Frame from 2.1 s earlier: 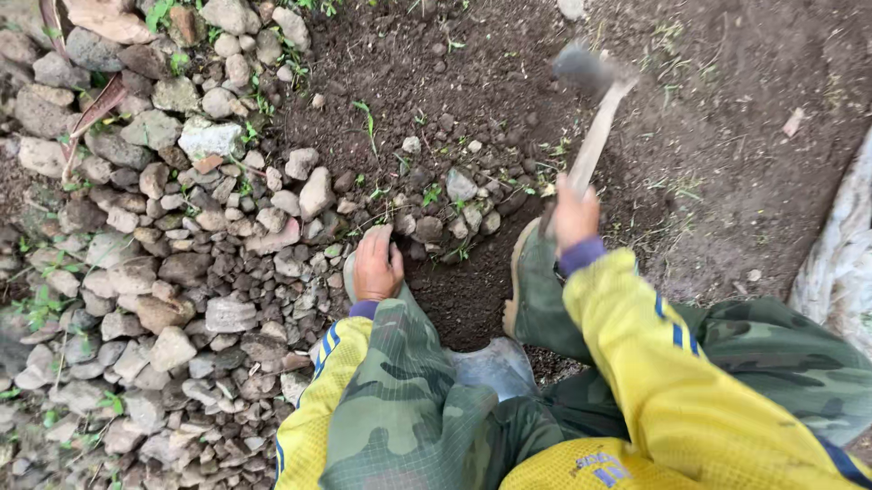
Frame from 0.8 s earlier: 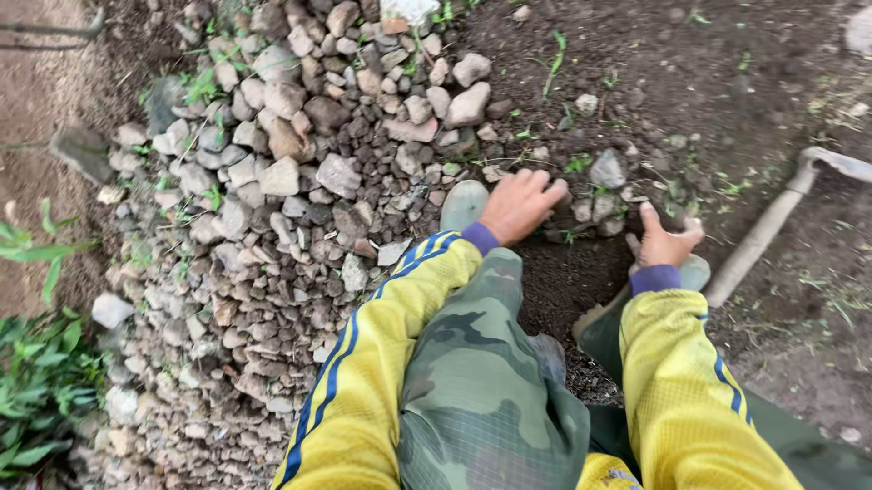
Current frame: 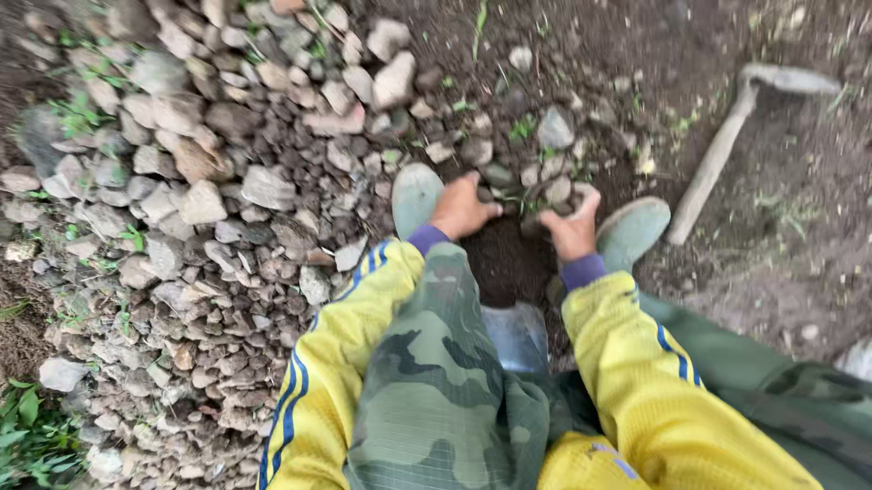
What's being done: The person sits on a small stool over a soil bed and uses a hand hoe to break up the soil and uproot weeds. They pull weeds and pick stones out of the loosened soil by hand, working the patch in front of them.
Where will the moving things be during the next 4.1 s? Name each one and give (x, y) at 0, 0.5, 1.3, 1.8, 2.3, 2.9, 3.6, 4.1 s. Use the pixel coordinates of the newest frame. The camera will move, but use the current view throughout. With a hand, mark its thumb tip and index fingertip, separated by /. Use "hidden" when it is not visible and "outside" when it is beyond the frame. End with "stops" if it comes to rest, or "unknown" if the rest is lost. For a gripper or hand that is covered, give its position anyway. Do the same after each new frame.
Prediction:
handful of soil-covered stones: (525, 197) (514, 190) (499, 197) (478, 216) hidden hidden hidden hidden
angular blue-gray stone: (555, 129) (555, 129) (555, 129) (555, 129) (553, 128) (552, 126) (560, 166) (563, 180)
left hand: (499, 209)/(482, 183) (512, 160)/(489, 165) (496, 195)/(498, 165) (479, 183)/(476, 170) (248, 3)/outside (481, 157)/(483, 143) (518, 184)/(493, 183) (524, 202)/(511, 178)
right hand: (537, 207)/(571, 176) (526, 217)/(545, 179) (511, 218)/(523, 175) (510, 207)/(509, 179) unknown

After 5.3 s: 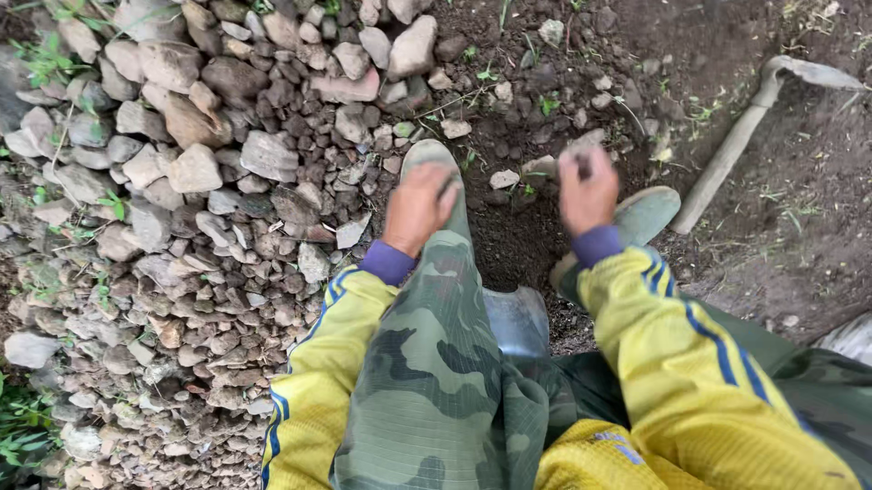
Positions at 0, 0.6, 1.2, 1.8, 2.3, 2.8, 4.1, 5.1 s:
rough pale brown stone: (583, 147) (583, 147) (583, 147) (583, 147) (583, 147) hidden (561, 179) (473, 157)
handful of small dirty stones: hidden (534, 180) (530, 179) (545, 178) (512, 166) outside hidden hidden
left hand: (453, 180)/(448, 159) (509, 190)/(513, 180) (510, 198)/(520, 176) (534, 206)/(543, 178) (511, 162)/(512, 141) outside (483, 171)/(484, 161) (465, 133)/(489, 128)
right hand: (556, 156)/(560, 152) (530, 195)/(550, 168) (521, 186)/(537, 158) (532, 175)/(562, 159) (505, 160)/(514, 151) (346, 6)/outside (553, 196)/(561, 163) (475, 166)/(481, 132)

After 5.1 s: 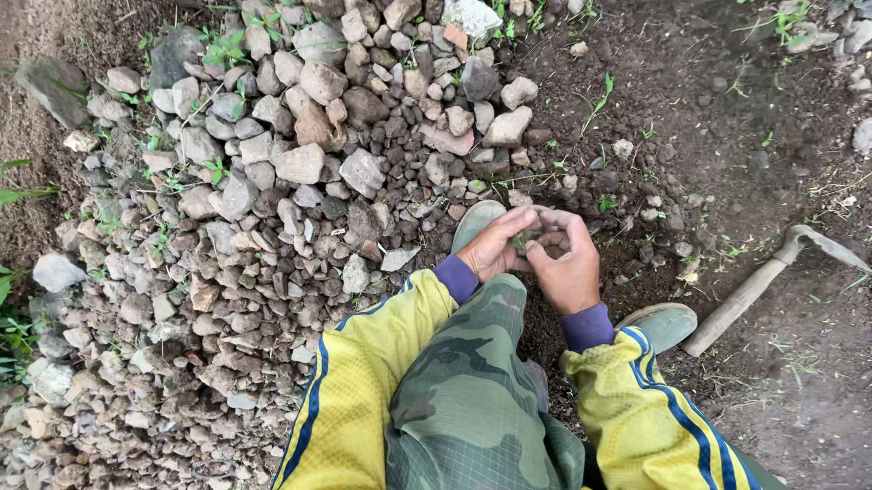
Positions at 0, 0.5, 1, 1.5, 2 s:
rough pale brown stone: (534, 234) (453, 164) hidden hidden hidden
left hand: (528, 213)/(547, 215) (435, 135)/(458, 135) outside (531, 257)/(535, 249) (527, 254)/(531, 249)
right hand: (530, 242)/(544, 216) (605, 240)/(617, 234) (603, 262)/(610, 259) (672, 250)/(712, 234) (687, 276)/(717, 270)

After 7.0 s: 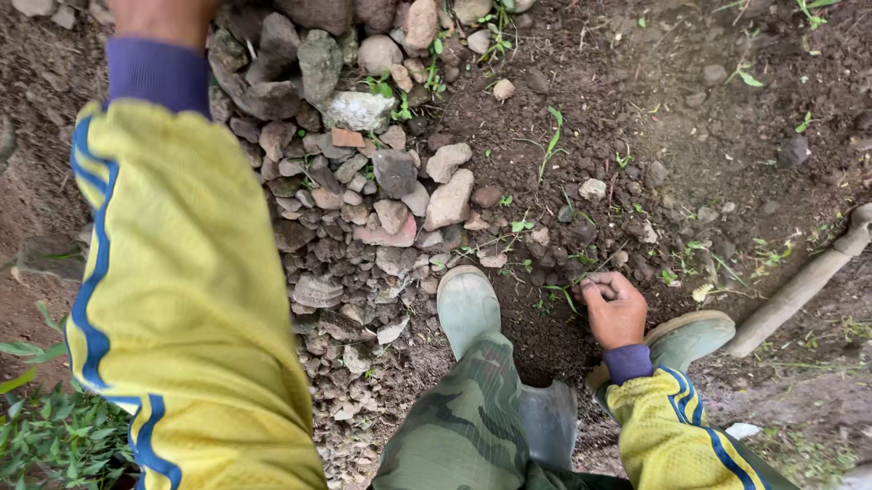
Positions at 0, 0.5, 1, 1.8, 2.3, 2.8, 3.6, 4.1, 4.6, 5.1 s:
long reddish dry leaf: hidden (477, 76) (486, 115) (863, 399) (761, 467) (728, 489) hidden hidden hidden hidden
pale dry husk: hidden hidden (616, 65) outside hidden hidden hidden hidden hidden hidden

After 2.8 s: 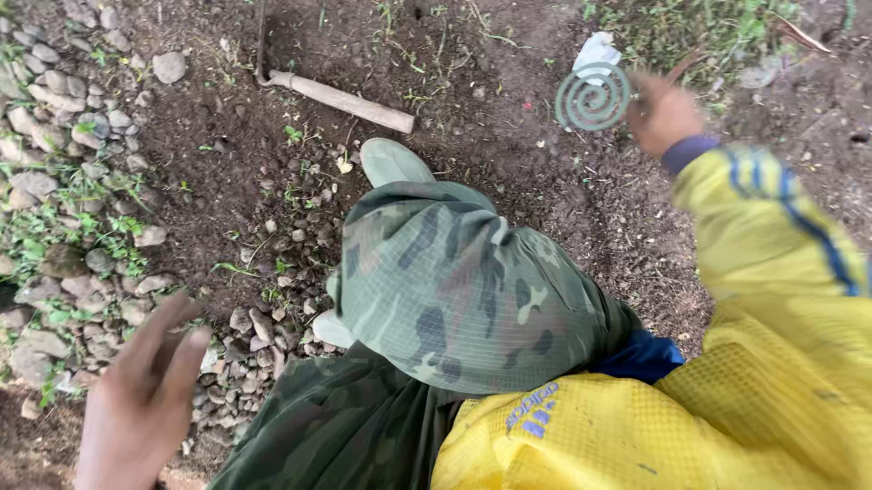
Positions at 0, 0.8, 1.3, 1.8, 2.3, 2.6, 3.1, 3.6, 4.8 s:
left hand: (205, 330)/(183, 291) (223, 435)/(199, 401) (249, 388)/(248, 369) (310, 306)/(278, 306) (324, 256)/(275, 251) (315, 252)/(280, 248) (292, 252)/(274, 253) (254, 281)/(224, 279) (281, 287)/(281, 284)
right hand: (626, 87)/(635, 61) outside unknown

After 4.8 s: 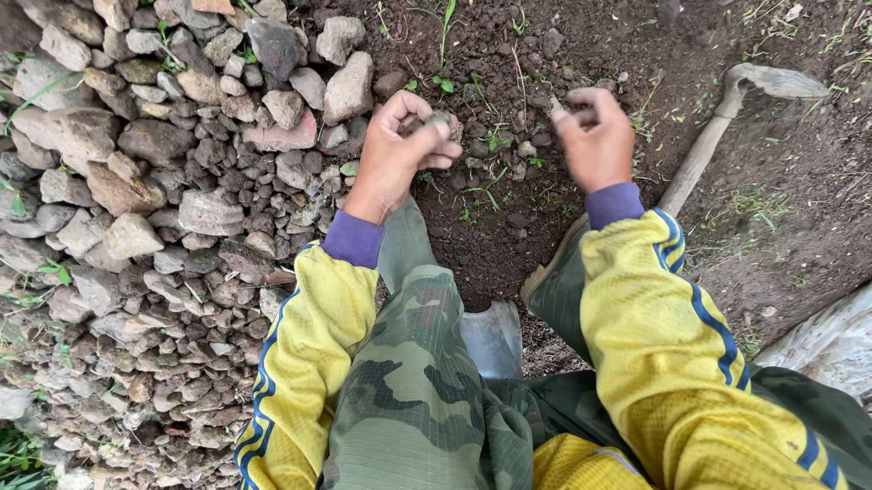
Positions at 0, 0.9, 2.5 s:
left hand: (438, 126)/(435, 117) (457, 147)/(453, 129) (309, 65)/outside
right hand: (559, 113)/(571, 96) (504, 167)/(510, 159) (324, 105)/(315, 5)

